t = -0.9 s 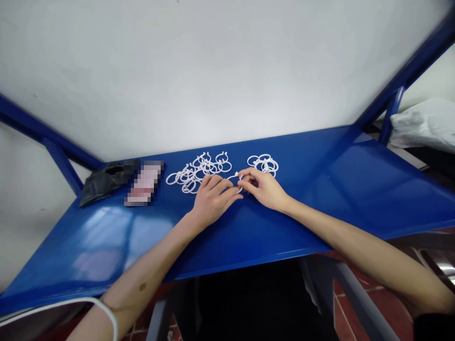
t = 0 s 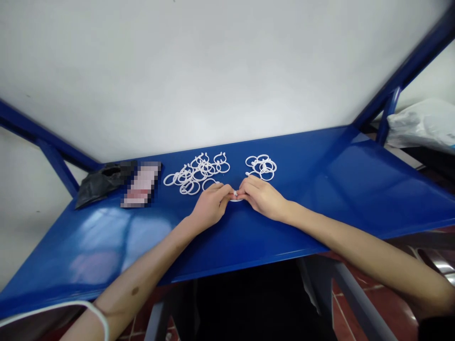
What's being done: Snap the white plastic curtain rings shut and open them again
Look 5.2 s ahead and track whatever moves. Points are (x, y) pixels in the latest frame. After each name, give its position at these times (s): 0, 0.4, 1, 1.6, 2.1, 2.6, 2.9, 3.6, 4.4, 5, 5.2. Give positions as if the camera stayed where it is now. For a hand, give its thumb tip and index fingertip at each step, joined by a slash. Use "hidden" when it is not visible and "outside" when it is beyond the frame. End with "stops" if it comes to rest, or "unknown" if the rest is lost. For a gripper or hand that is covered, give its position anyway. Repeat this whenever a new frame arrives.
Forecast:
white plastic curtain ring: (235, 196) (247, 173) (256, 168) hidden hidden hidden hidden hidden hidden hidden hidden
white plastic curtain ring: (224, 168) (224, 168) (221, 174) (234, 179) (233, 189) (240, 165) (252, 162) hidden hidden hidden hidden
white plastic curtain ring: (220, 159) (220, 159) (220, 159) (220, 159) (220, 159) (220, 159) (220, 159) (230, 179) (233, 192) (252, 158) (265, 159)
left hand: (229, 192)/(231, 199) (226, 179)/(227, 172) (221, 179)/(221, 180) (232, 184)/(225, 173) (227, 184)/(234, 180) (227, 178)/(227, 165) (221, 170)/(219, 162) (237, 187)/(235, 189) (234, 188)/(238, 187) (225, 180)/(225, 172) (216, 182)/(215, 178)
right hand: (237, 195)/(240, 199) (248, 167)/(247, 168) (254, 161)/(252, 161) (241, 178)/(237, 171) (239, 190)/(232, 188) (246, 169)/(242, 169) (257, 163)/(253, 163) (238, 180)/(235, 176) (240, 192)/(232, 192) (255, 161)/(254, 161) (269, 154)/(266, 155)

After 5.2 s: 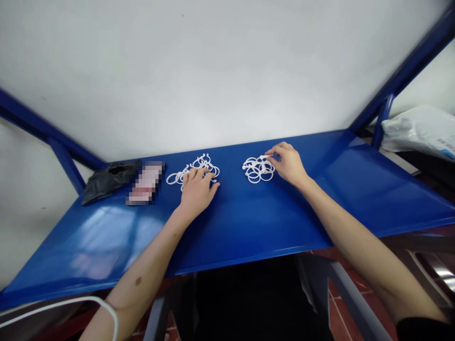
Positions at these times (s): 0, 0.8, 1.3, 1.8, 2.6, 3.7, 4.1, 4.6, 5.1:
white plastic curtain ring: hidden (216, 173) (230, 174) (234, 183) (234, 179) (265, 159) stops
white plastic curtain ring: hidden hidden (216, 173) (216, 173) (216, 173) (218, 176) (229, 176) (235, 182) (234, 188)
left hand: (217, 181)/(216, 177) (217, 180)/(216, 178) (230, 182)/(230, 181) (230, 181)/(231, 185) (232, 184)/(233, 180) (220, 181)/(220, 183) (232, 185)/(233, 186) (229, 180)/(231, 181) (227, 186)/(232, 191)
right hand: (268, 156)/(266, 156) (252, 169)/(247, 169) (239, 178)/(236, 169) (239, 182)/(233, 178) (240, 180)/(235, 180) (277, 157)/(273, 158) (242, 175)/(239, 171) (239, 180)/(236, 179) (237, 192)/(232, 192)

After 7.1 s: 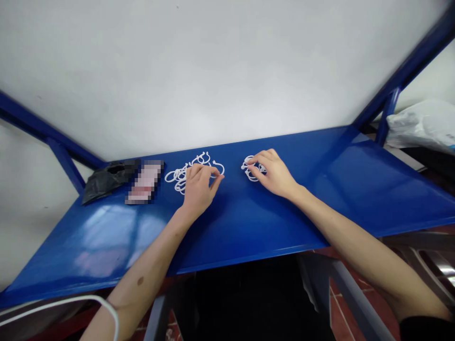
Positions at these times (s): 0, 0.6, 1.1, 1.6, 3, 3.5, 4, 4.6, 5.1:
white plastic curtain ring: (217, 170) (233, 180) (234, 188) (239, 183) hidden (279, 171) stops
white plastic curtain ring: hidden hidden hidden hidden (206, 169) (231, 187) (235, 190) (237, 178) (241, 189)
white plastic curtain ring: hidden hidden hidden hidden (203, 193) (228, 199) (224, 192) (219, 184) (219, 184)
left hand: (221, 175)/(218, 176) (225, 176)/(222, 174) (228, 185)/(231, 191) (228, 182)/(228, 180) (203, 169)/(203, 170) (230, 185)/(231, 183) (239, 196)/(236, 184) (231, 188)/(230, 173) (233, 189)/(237, 187)
right hand: (249, 167)/(247, 167) (240, 177)/(239, 172) (238, 186)/(236, 188) (241, 177)/(240, 178) (250, 169)/(247, 168) (233, 192)/(233, 191) (236, 185)/(237, 186) (237, 181)/(246, 182) (237, 185)/(241, 185)

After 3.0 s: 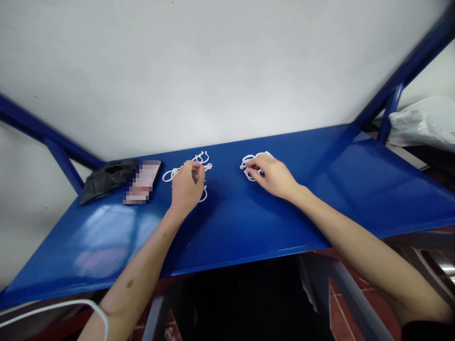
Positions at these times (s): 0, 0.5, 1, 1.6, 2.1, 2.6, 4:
white plastic curtain ring: (205, 169) (230, 187) (234, 190) (236, 177) (240, 188) (238, 183) (239, 181)
white plastic curtain ring: (202, 193) (226, 199) (222, 192) (218, 183) stops
left hand: (202, 168)/(201, 169) (229, 185)/(230, 182) (238, 195)/(235, 184) (230, 188)/(229, 173) (232, 189)/(236, 187) (227, 183)/(227, 182) (229, 181)/(231, 177)
right hand: (249, 169)/(246, 168) (231, 192)/(232, 191) (235, 185)/(236, 186) (236, 181)/(245, 181) (236, 185)/(239, 184) (243, 178)/(232, 178) (242, 175)/(242, 177)

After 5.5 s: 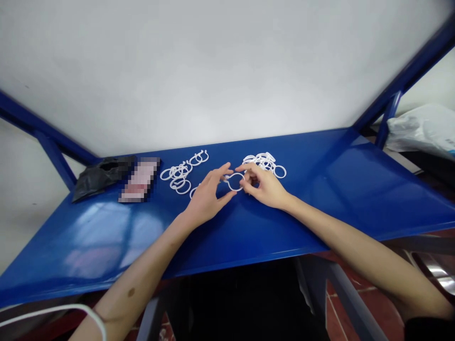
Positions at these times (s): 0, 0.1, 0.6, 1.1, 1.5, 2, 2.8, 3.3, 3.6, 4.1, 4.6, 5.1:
white plastic curtain ring: (235, 182) (237, 181) (232, 187) (227, 188) (256, 161) (256, 167) hidden hidden hidden hidden hidden hidden
white plastic curtain ring: (196, 193) (196, 193) (196, 193) (197, 193) (198, 193) (205, 188) (224, 188) (230, 188) (232, 191) (255, 183) stops
white plastic curtain ring: (196, 160) (196, 160) (196, 160) (196, 160) (196, 160) (196, 160) (196, 160) (196, 160) (196, 160) (196, 160) (201, 167) (227, 176)
left hand: (233, 190)/(229, 164) (232, 189)/(226, 165) (228, 184)/(231, 186) (224, 186)/(229, 187) (202, 185)/(208, 175) (204, 181)/(203, 181) (224, 178)/(221, 175) (228, 184)/(228, 188) (227, 186)/(230, 191) (206, 172)/(202, 160) (204, 170)/(208, 166) (228, 184)/(223, 192)
right hand: (241, 182)/(236, 174) (241, 182)/(234, 173) (237, 187)/(230, 185) (236, 190)/(226, 187) (257, 162)/(254, 158) (253, 167)/(251, 167) (231, 196)/(233, 181) (239, 188)/(233, 189) (239, 192)/(231, 193) (265, 163)/(263, 163) (269, 170)/(266, 171) (241, 179)/(244, 178)

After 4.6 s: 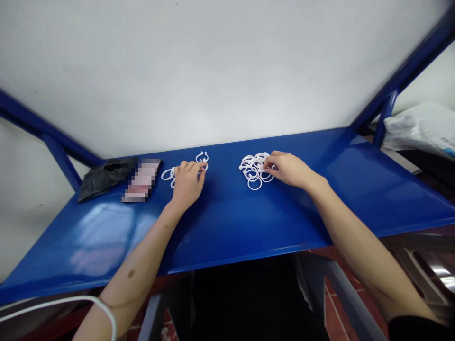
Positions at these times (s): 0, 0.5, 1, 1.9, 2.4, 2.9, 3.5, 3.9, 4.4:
white plastic curtain ring: (201, 167) (226, 175) (232, 183) (233, 193) (234, 188) (235, 190) (269, 182) (269, 182) hidden
white plastic curtain ring: (202, 157) (202, 157) (202, 157) (202, 157) (202, 157) (202, 157) (205, 166) (207, 173) (223, 174)
left hand: (204, 170)/(207, 166) (226, 184)/(222, 191) (227, 180)/(226, 176) (229, 188)/(230, 193) (230, 185)/(230, 185) (229, 185)/(229, 186) (209, 173)/(210, 168) (211, 176)/(211, 178) (226, 183)/(226, 183)
right hand: (267, 169)/(265, 170) (239, 178)/(242, 177) (236, 183)/(234, 179) (239, 191)/(235, 189) (237, 185)/(232, 181) (238, 185)/(233, 184) (274, 162)/(272, 162) (270, 168)/(268, 169) (243, 177)/(242, 174)

